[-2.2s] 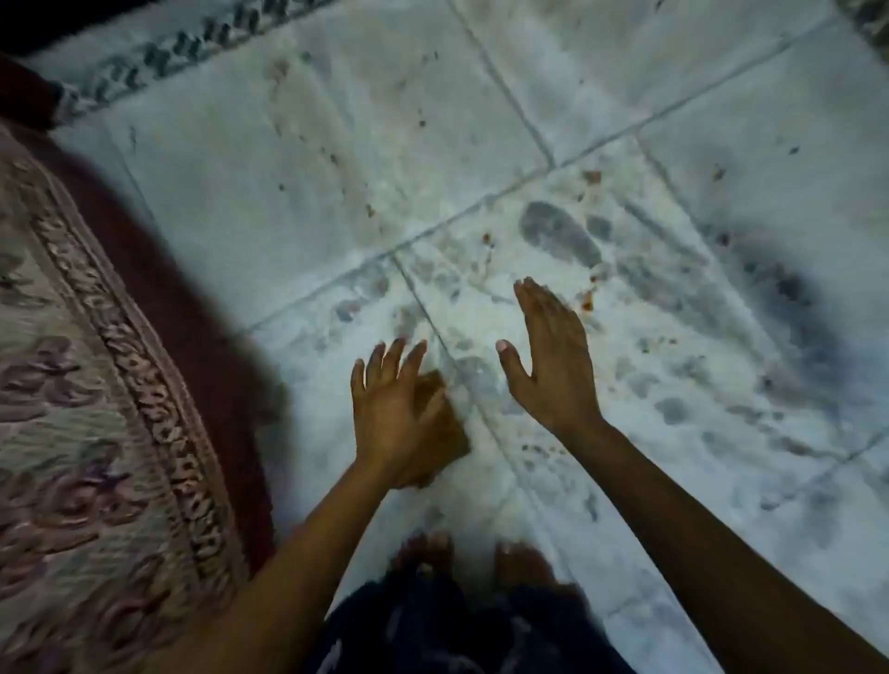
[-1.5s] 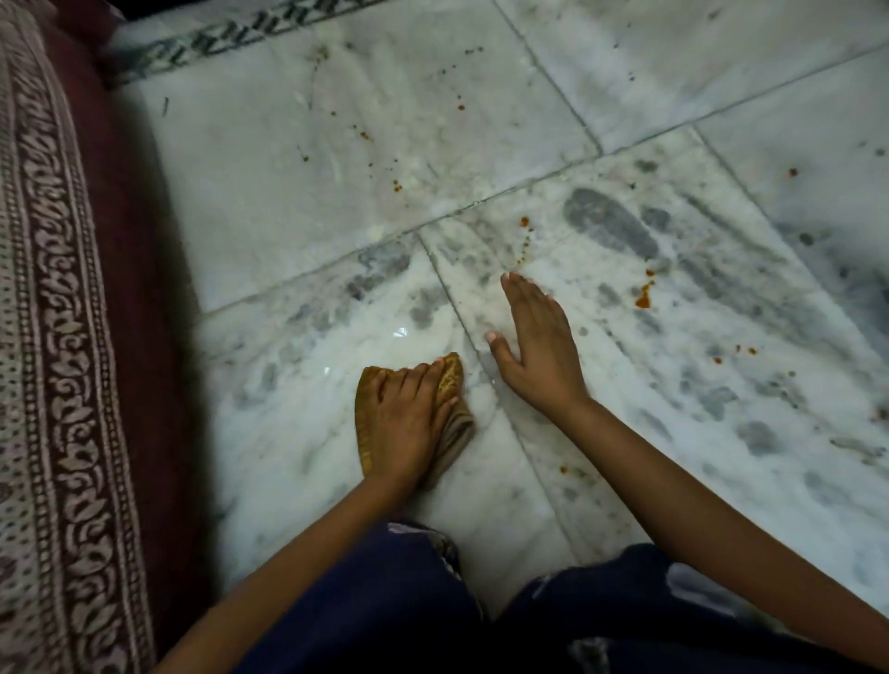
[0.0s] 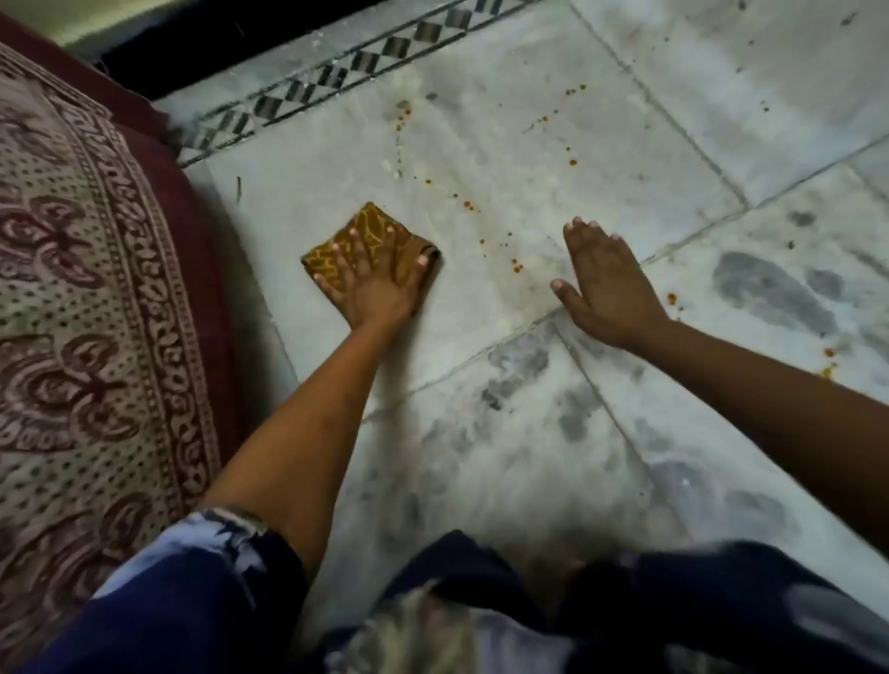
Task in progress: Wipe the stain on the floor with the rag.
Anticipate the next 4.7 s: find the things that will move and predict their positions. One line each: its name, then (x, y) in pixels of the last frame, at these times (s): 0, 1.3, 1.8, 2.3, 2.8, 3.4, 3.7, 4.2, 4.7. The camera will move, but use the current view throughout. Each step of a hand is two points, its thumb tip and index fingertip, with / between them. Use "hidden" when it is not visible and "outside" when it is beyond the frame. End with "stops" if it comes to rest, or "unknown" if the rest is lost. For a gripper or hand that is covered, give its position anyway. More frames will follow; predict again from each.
mustard yellow patterned rag: (371, 258) (406, 180) (387, 157) (415, 127) (423, 123) (403, 160) (502, 97) (552, 78) (575, 56)
left hand: (422, 259)/(389, 233) (449, 196)/(437, 157) (427, 165)/(412, 130) (452, 141)/(447, 106) (466, 150)/(456, 107) (439, 182)/(422, 137) (536, 106)/(535, 82) (577, 97)/(579, 65) (600, 84)/(609, 50)
right hand: (555, 280)/(571, 228) (520, 235)/(529, 194) (520, 234)/(533, 193) (519, 234)/(533, 193) (519, 234)/(532, 195) (569, 208)/(590, 173) (619, 196)/(649, 165) stops

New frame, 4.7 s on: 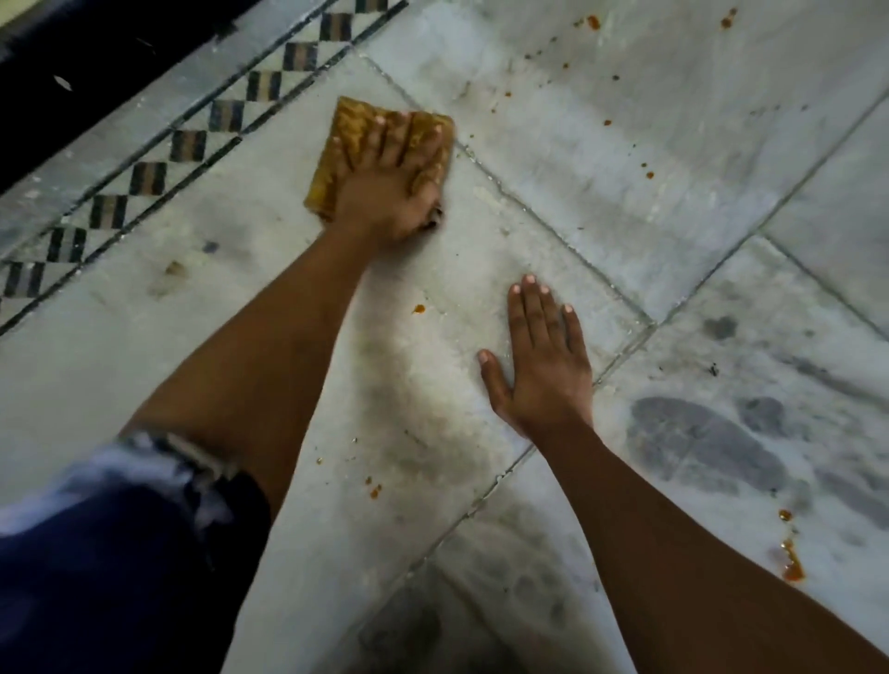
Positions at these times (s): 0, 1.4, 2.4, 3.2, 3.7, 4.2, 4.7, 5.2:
mustard yellow patterned rag: (381, 164) (389, 231) (226, 361) (196, 472) (229, 482) (256, 502) (203, 562) (235, 513)
left hand: (431, 181)/(432, 129) (445, 251)/(442, 197) (289, 355)/(270, 305) (252, 479)/(234, 409) (268, 469)/(259, 411) (327, 508)/(297, 432) (264, 556)/(229, 484) (293, 520)/(271, 443)
right hand: (485, 347)/(520, 287) (490, 346)/(525, 284) (447, 459)/(472, 388) (450, 460)/(475, 388) (451, 463)/(483, 388) (463, 448)/(492, 385) (463, 454)/(491, 386) (466, 458)/(498, 389)

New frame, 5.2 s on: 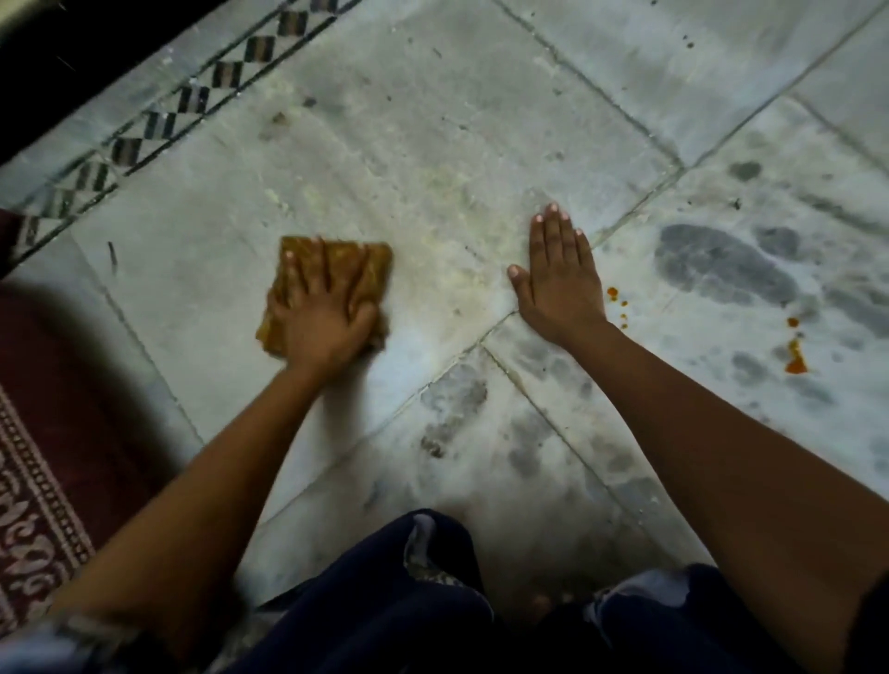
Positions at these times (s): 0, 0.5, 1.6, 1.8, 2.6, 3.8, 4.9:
mustard yellow patterned rag: (325, 296) (428, 279) outside outside outside outside outside
left hand: (371, 303)/(354, 251) (420, 247)/(449, 227) outside outside outside outside outside
right hand: (515, 264)/(544, 215) (557, 224)/(582, 185) (695, 55)/(743, 22) (687, 55)/(735, 22) (703, 47)/(752, 24) (701, 48)/(751, 29) (811, 9)/(864, 3)

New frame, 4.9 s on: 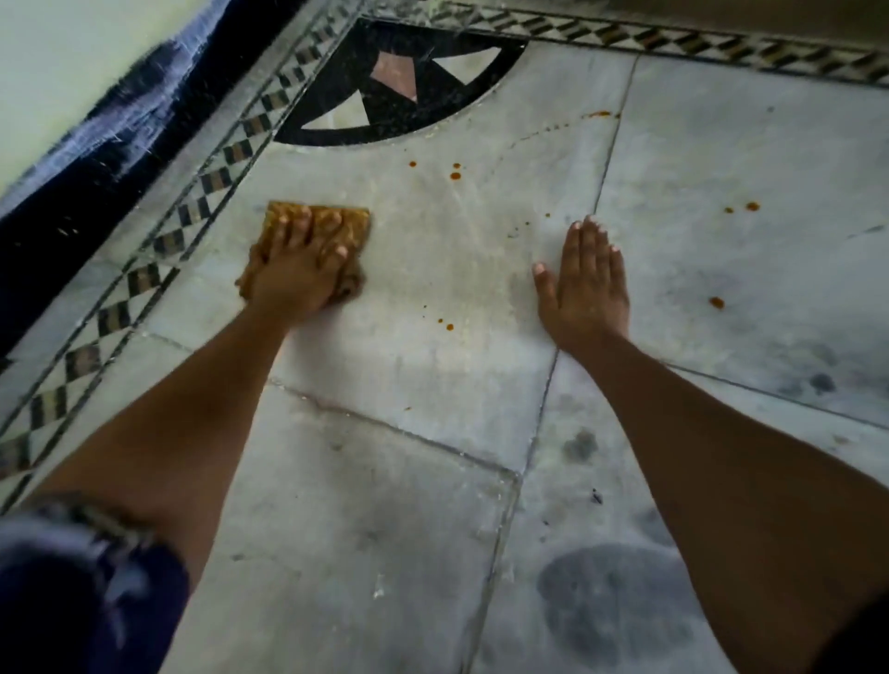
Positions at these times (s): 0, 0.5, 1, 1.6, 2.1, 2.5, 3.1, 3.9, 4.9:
mustard yellow patterned rag: (307, 252) (347, 186) (386, 175) (445, 150) (467, 139) (457, 149) (524, 115) (560, 151) (490, 240)
left hand: (342, 247)/(329, 213) (384, 175)/(363, 148) (419, 172)/(406, 141) (489, 144)/(474, 119) (511, 131)/(495, 109) (489, 155)/(484, 127) (562, 117)/(555, 92) (595, 167)/(602, 134) (523, 264)/(535, 224)
right hand: (540, 265)/(580, 225) (540, 266)/(583, 226) (541, 264)/(581, 224) (541, 265)/(584, 222) (579, 249)/(621, 209) (583, 247)/(622, 214) (582, 247)/(620, 211) (582, 250)/(618, 220) (584, 249)/(624, 213)

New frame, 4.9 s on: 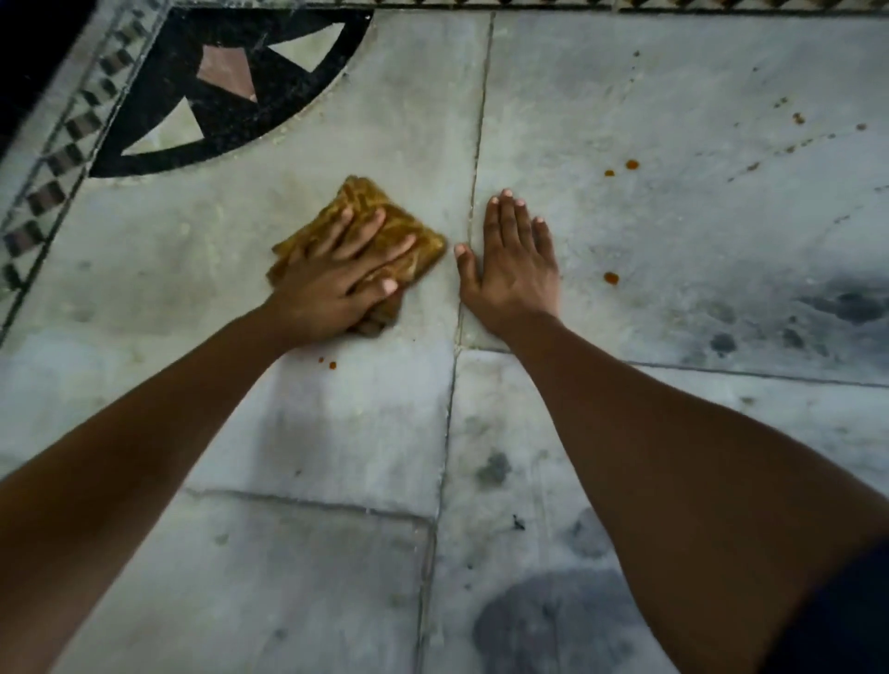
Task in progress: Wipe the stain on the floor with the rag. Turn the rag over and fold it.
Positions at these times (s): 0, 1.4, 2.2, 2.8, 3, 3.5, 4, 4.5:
mustard yellow patterned rag: (357, 256) (248, 324) (214, 467) (195, 402) (169, 290) (252, 457) hidden hidden
left hand: (397, 276)/(406, 226) (311, 335)/(285, 287) (274, 506)/(273, 443) (237, 424)/(239, 371) (237, 291)/(197, 246) (280, 457)/(299, 417) unknown
right hand: (465, 244)/(500, 196) (437, 333)/(474, 279) (408, 394)/(442, 328) (406, 395)/(442, 328) (408, 396)/(441, 327) (418, 395)/(440, 343) unknown

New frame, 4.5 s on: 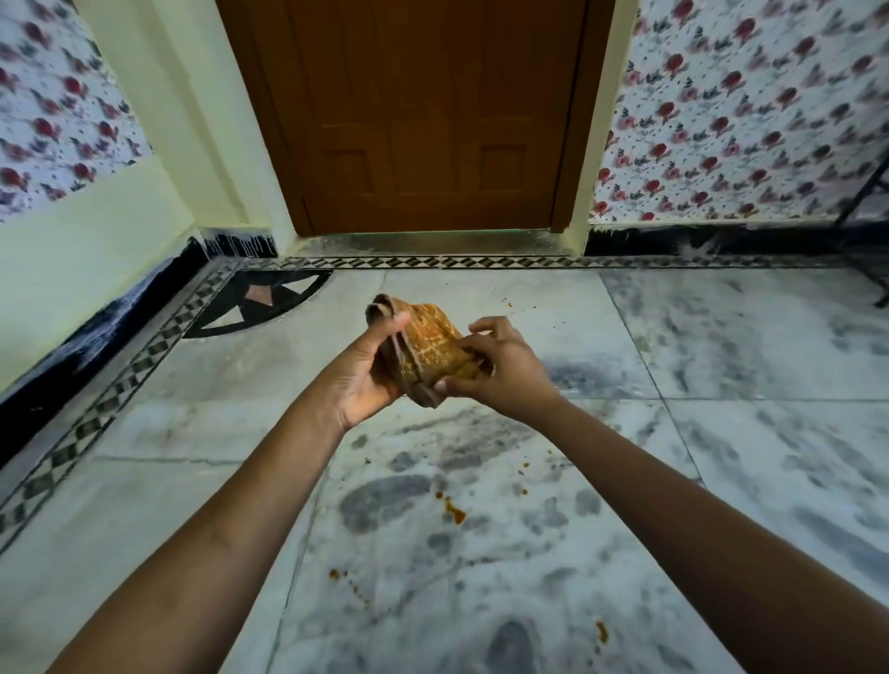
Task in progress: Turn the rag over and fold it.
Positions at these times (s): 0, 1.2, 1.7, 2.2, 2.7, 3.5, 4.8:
mustard yellow patterned rag: (424, 349) (338, 398) (362, 424) (370, 434) (315, 427) (357, 403) (340, 453)
left hand: (417, 316)/(432, 319) (316, 365)/(315, 361) (319, 387)/(323, 388) (334, 401)/(331, 399) (333, 325)/(335, 325) (371, 364)/(389, 352) (315, 409)/(312, 425)
right hand: (435, 382)/(451, 343) (343, 361)/(335, 370) (396, 389)/(386, 402) (393, 408)/(387, 399) (347, 328)/(337, 335) (398, 389)/(353, 395) (363, 404)/(353, 405)

